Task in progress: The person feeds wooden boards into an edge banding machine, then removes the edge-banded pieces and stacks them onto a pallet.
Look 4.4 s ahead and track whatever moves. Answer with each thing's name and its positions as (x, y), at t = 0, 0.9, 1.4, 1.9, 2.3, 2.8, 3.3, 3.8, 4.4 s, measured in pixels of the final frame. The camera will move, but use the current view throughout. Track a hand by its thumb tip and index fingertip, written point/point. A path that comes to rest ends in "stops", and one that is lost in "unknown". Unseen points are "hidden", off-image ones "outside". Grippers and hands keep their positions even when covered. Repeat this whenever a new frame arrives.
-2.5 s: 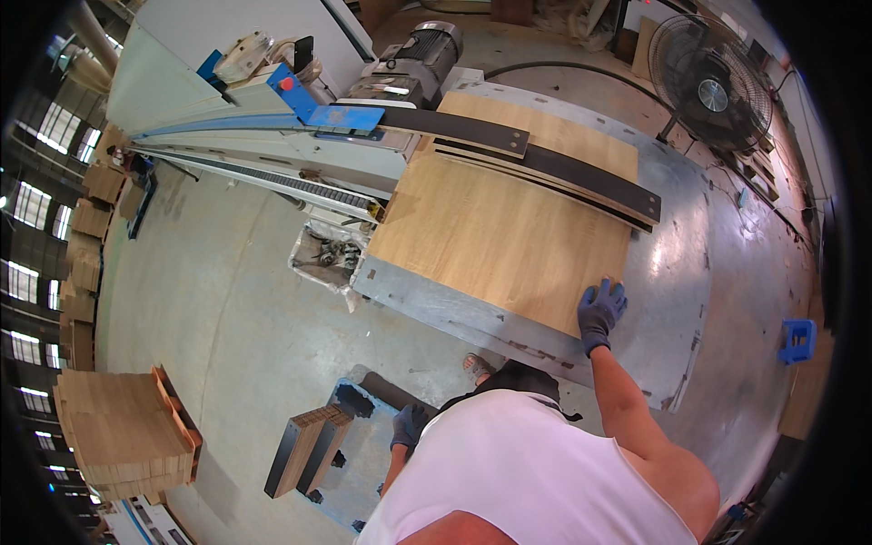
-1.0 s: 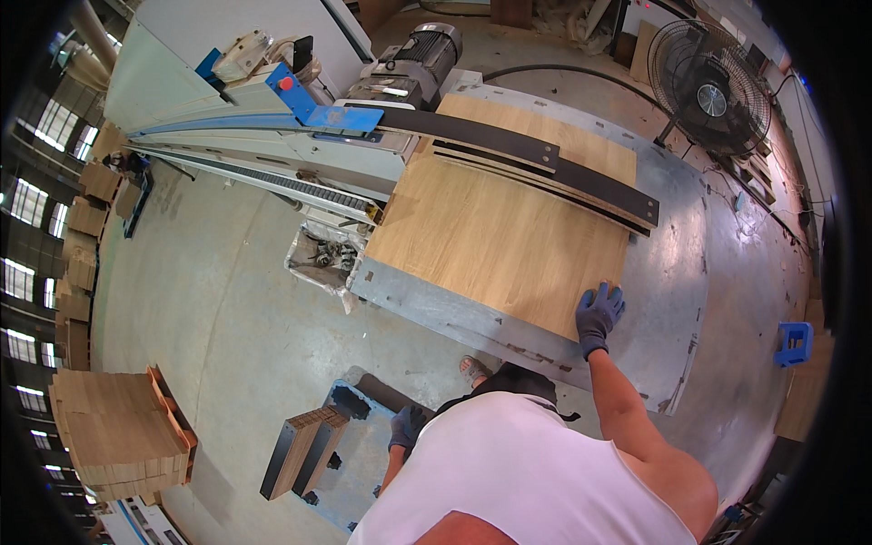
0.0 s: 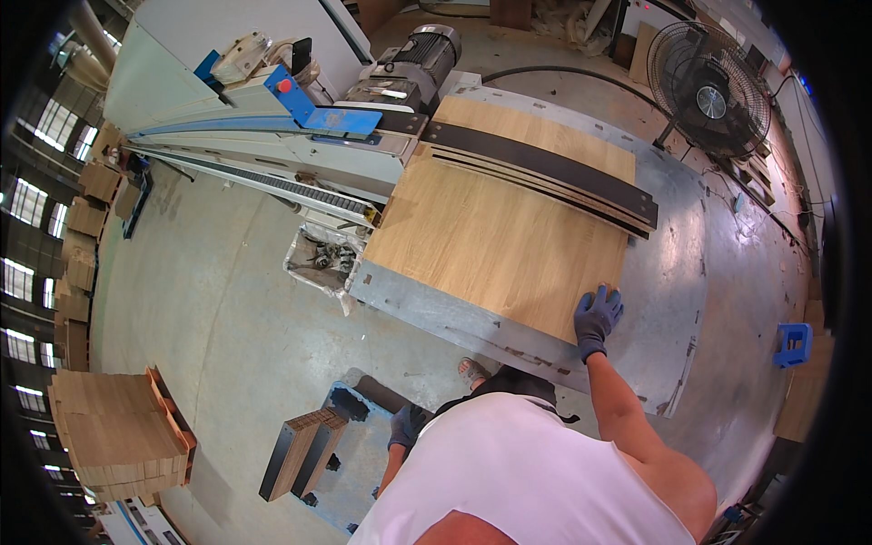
stack of long black boards: (550, 176) (550, 176) (550, 176) (550, 176) (550, 176) (542, 169) (526, 173) (524, 225) (516, 307)
left hand: (407, 404)/(415, 402) (398, 376)/(403, 376) (392, 284)/(369, 295) (389, 291)/(361, 298) (394, 290)/(368, 298) (397, 290)/(371, 298) (394, 292)/(369, 300) (395, 289)/(370, 296) (387, 321)/(407, 326)

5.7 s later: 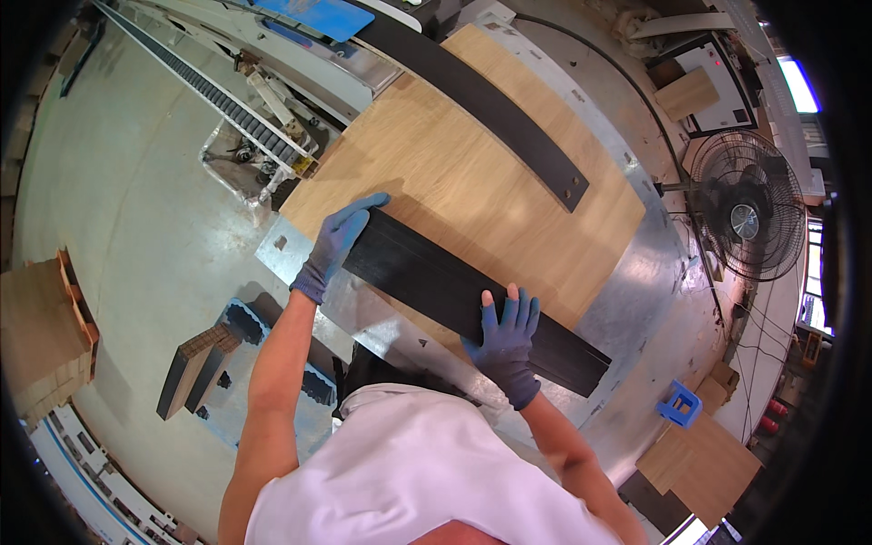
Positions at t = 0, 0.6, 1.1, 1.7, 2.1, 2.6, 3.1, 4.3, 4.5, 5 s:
stack of long black boards: (466, 297) (467, 307) (472, 305) (476, 304) (441, 332) (386, 332) (250, 384) (201, 424) (201, 420) (205, 403)
left hand: (368, 213)/(382, 202) (352, 229)/(376, 207) (380, 229)/(382, 210) (364, 218)/(374, 205) (291, 261)/(305, 247) (312, 327)/(325, 304) (237, 388)/(234, 366) (210, 428)/(212, 413) (209, 421)/(211, 410) (214, 405)/(217, 395)
right hand: (471, 334)/(487, 293) (486, 346)/(503, 297) (490, 344)/(505, 296) (522, 354)/(533, 317) (503, 361)/(502, 330) (465, 356)/(449, 328) (350, 390)/(306, 366) (216, 418)/(210, 399) (214, 412)/(210, 397) (213, 397)/(211, 383)

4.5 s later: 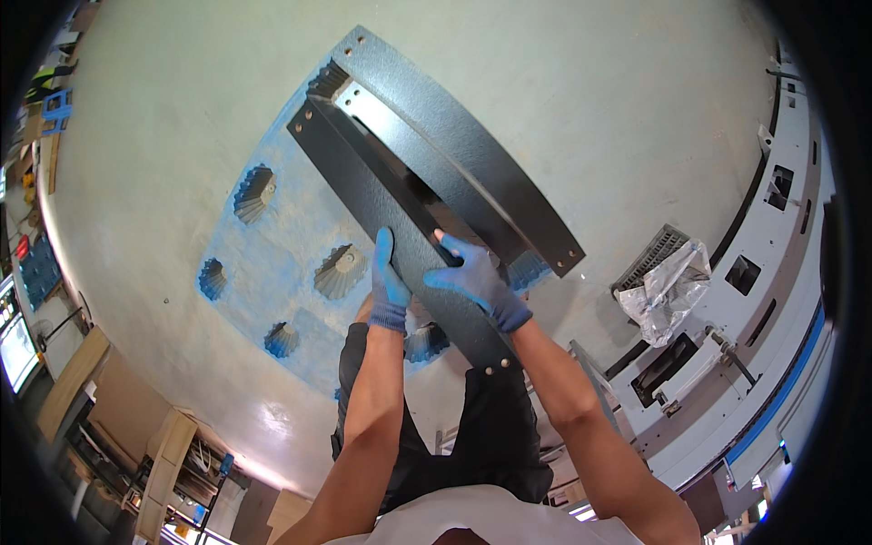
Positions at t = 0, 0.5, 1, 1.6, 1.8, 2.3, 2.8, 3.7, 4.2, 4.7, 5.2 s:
stack of long black boards: (398, 229) (409, 187) (425, 174) (435, 166) (421, 163) (425, 154) (418, 155) (434, 176) (449, 178) stops
left hand: (384, 231)/(403, 220) (396, 195)/(409, 191) (413, 187)/(417, 185) (437, 177)/(440, 192) (430, 176)/(417, 180) (457, 181)/(421, 175) (451, 162)/(427, 166) (435, 162)/(423, 172) (455, 193)/(483, 196) (444, 196)/(460, 193) (462, 197)/(462, 192)
right hand: (431, 279)/(441, 232) (439, 235)/(446, 199) (470, 253)/(479, 215) (481, 155)/(485, 131) (472, 147)/(467, 135) (481, 150)/(475, 137) (493, 151)/(490, 143) (495, 141)/(493, 139) (561, 167)/(552, 172) (587, 207)/(576, 208) (581, 208)/(571, 207)

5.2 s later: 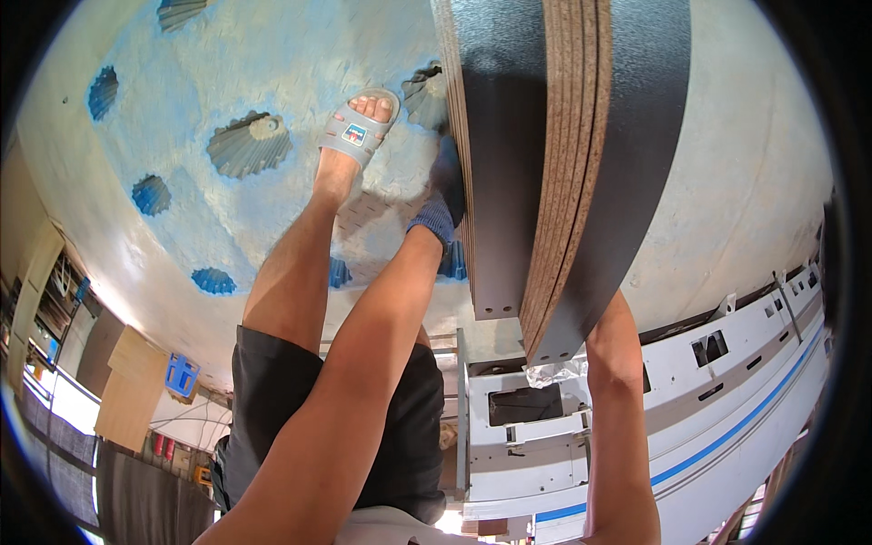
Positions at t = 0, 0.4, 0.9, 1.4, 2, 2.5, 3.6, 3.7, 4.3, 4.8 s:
left hand: (471, 146)/(472, 136) (449, 136)/(473, 134) (454, 136)/(480, 132) (415, 153)/(431, 146) (370, 352)/(376, 321) (416, 417)/(413, 402) (334, 419)/(333, 402) (346, 431)/(343, 416) (345, 403)/(340, 395) (369, 366)/(367, 350)
right hand: (605, 296)/(590, 276) (577, 259)/(565, 237) (561, 215)/(551, 195) (550, 236)/(544, 210) (484, 371)/(476, 367) (460, 418)/(454, 410) (368, 473)/(372, 475) stops

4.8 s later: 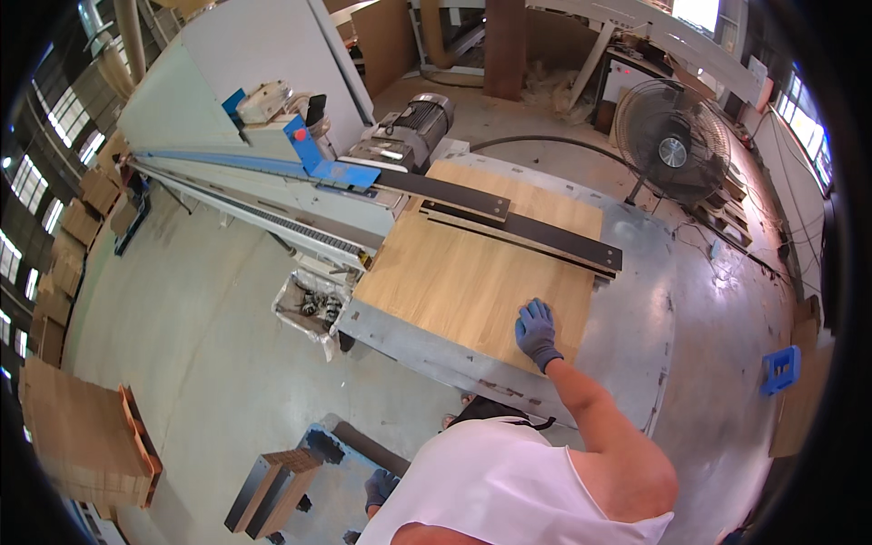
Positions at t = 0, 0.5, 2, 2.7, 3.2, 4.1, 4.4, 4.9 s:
left hand: (382, 470)/(391, 467) (388, 456)/(396, 456) (403, 477)/(408, 478) (403, 476)/(409, 477) (413, 476)/(416, 481) (416, 471)/(415, 475) (413, 470)/(412, 473) (416, 471)/(409, 472)

